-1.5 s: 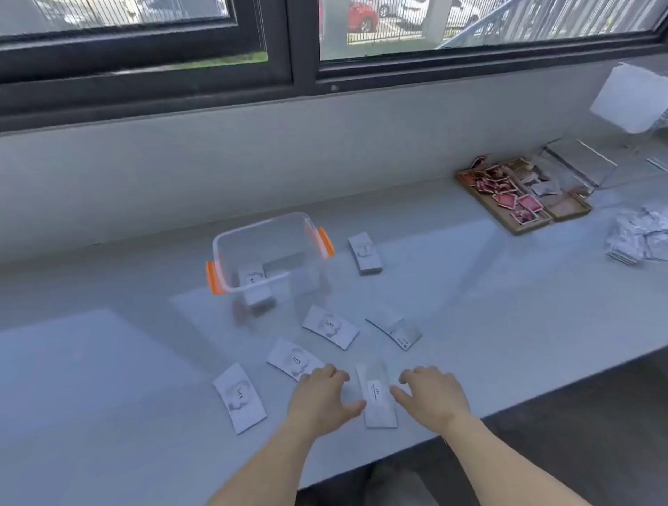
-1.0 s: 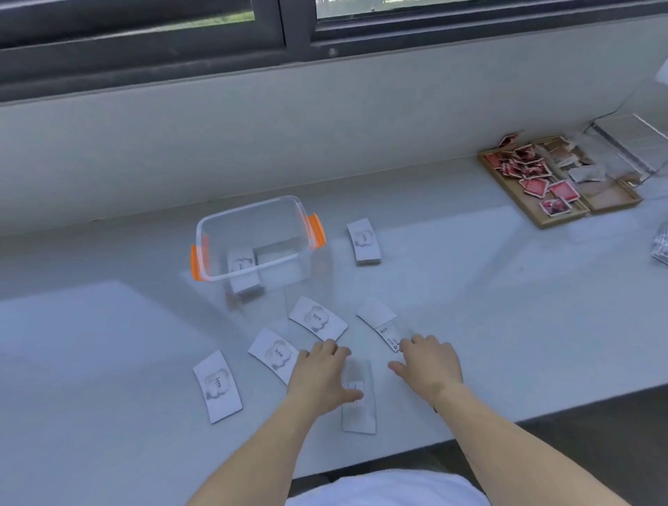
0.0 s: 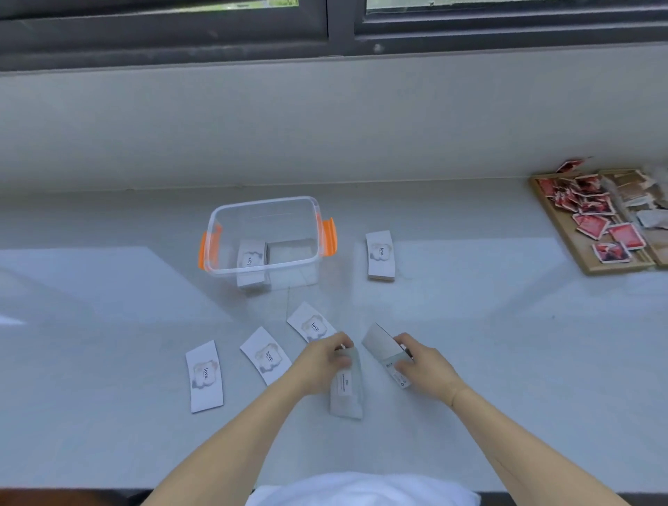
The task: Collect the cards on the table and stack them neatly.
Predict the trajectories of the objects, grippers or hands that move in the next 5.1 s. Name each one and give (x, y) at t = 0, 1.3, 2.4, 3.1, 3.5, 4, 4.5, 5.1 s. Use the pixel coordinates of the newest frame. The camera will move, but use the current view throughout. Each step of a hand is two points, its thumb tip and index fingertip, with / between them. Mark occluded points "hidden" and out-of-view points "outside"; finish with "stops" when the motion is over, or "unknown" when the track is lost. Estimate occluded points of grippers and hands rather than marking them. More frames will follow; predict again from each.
pale green card: (387, 355) (375, 352) (375, 358) stops
white card with floral emblem: (312, 324) (326, 338) (354, 350) hidden hidden hidden hidden hidden
white card with floral emblem: (266, 356) (266, 356) (266, 356) (266, 356) (271, 360) (279, 361) (370, 352) hidden
left hand: (345, 357)/(350, 352) (319, 338)/(332, 312) (330, 344)/(346, 342) (335, 366)/(354, 346) (257, 359)/(281, 338) (270, 343)/(278, 336) (352, 345)/(368, 341) (367, 368)/(379, 354)
right hand: (403, 364)/(389, 348) (405, 365)/(386, 348) (389, 382)/(385, 335) (389, 375)/(388, 364) (390, 375)/(388, 366) (390, 376)/(386, 361) (382, 382)/(386, 330) (384, 377)/(385, 346)

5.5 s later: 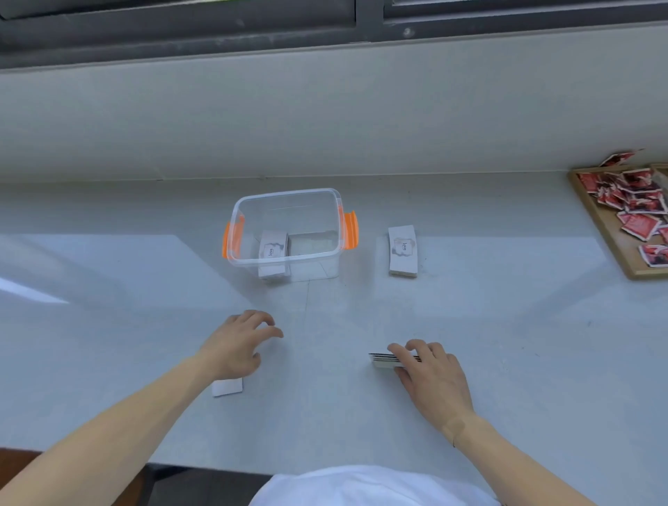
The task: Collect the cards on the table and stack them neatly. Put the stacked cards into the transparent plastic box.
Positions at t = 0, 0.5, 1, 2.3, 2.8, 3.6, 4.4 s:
pale green card: (388, 361) (388, 361) (387, 361) (397, 364) (404, 362) (392, 361) (402, 323)
white card with floral emblem: (227, 384) (224, 373) (242, 362) hidden hidden hidden hidden
left hand: (254, 353)/(281, 332) (218, 372)/(245, 349) (230, 341)/(239, 338) (391, 374)/(412, 354) (384, 366)/(390, 354) (369, 366)/(373, 354) (385, 329)/(375, 314)
right hand: (406, 374)/(398, 355) (405, 375)/(402, 362) (405, 377)/(401, 362) (402, 380)/(409, 333) (415, 374)/(415, 355) (404, 380)/(408, 365) (408, 328)/(412, 322)

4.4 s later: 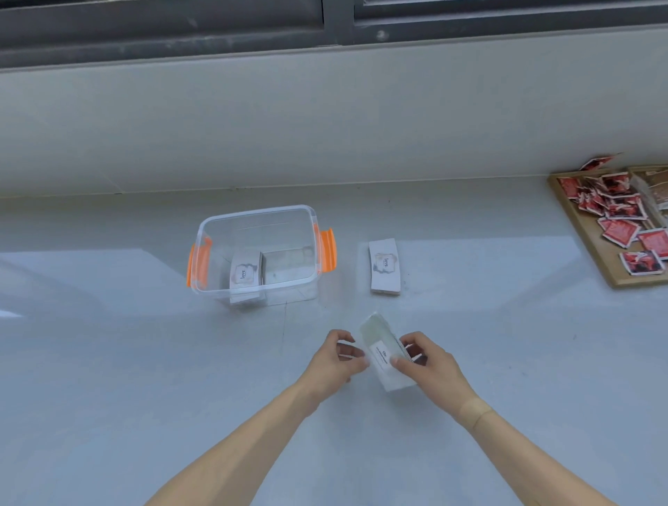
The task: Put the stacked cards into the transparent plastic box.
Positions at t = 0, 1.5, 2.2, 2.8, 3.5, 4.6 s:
stack of cards: (384, 266) (383, 261) (384, 284) (362, 362) (337, 402) (333, 401)
left hand: (368, 359)/(357, 341) (373, 258)/(361, 249) (376, 292)/(377, 287) (345, 383)/(330, 355) (328, 414)/(329, 387) (332, 428)/(316, 376)
right hand: (393, 358)/(397, 352) (385, 260)/(407, 253) (380, 289)/(396, 277) (384, 378)/(373, 352) (360, 411)/(336, 388) (344, 418)/(347, 396)

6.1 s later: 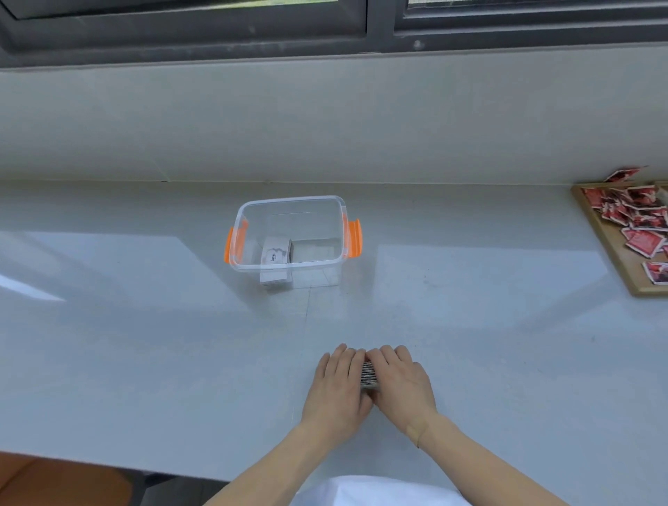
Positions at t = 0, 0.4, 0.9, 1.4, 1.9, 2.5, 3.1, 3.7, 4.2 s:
stack of cards: (368, 375) (381, 372) (381, 372) (366, 372) (361, 357) (367, 362) (382, 368) (343, 367) (297, 359)
left hand: (363, 398)/(358, 359) (358, 396)/(355, 360) (358, 396)/(353, 358) (360, 392)/(354, 359) (353, 372)/(354, 343) (369, 375)/(361, 319) (374, 404)/(374, 346) (332, 371)/(331, 345) (287, 359)/(294, 342)
right hand: (369, 389)/(368, 362) (436, 382)/(457, 333) (406, 401)/(420, 348) (373, 386)/(363, 351) (361, 380)/(366, 354) (366, 382)/(368, 357) (364, 380)/(363, 354) (338, 381)/(338, 352) (286, 359)/(294, 341)

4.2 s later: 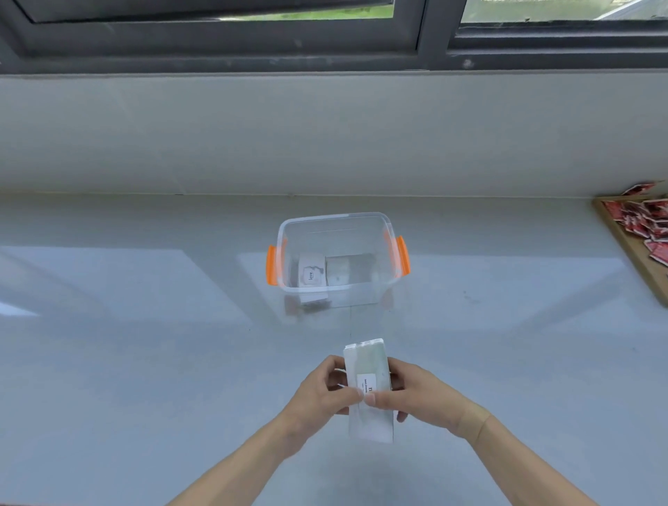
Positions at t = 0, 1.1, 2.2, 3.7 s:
stack of cards: (369, 389) (362, 266) stops
left hand: (360, 391)/(359, 369) (360, 261)/(354, 263) (352, 270)/(353, 274) (360, 260)/(359, 259)
right hand: (364, 391)/(361, 369) (356, 250)/(373, 210) (358, 251)/(370, 210) (367, 252)/(380, 215)

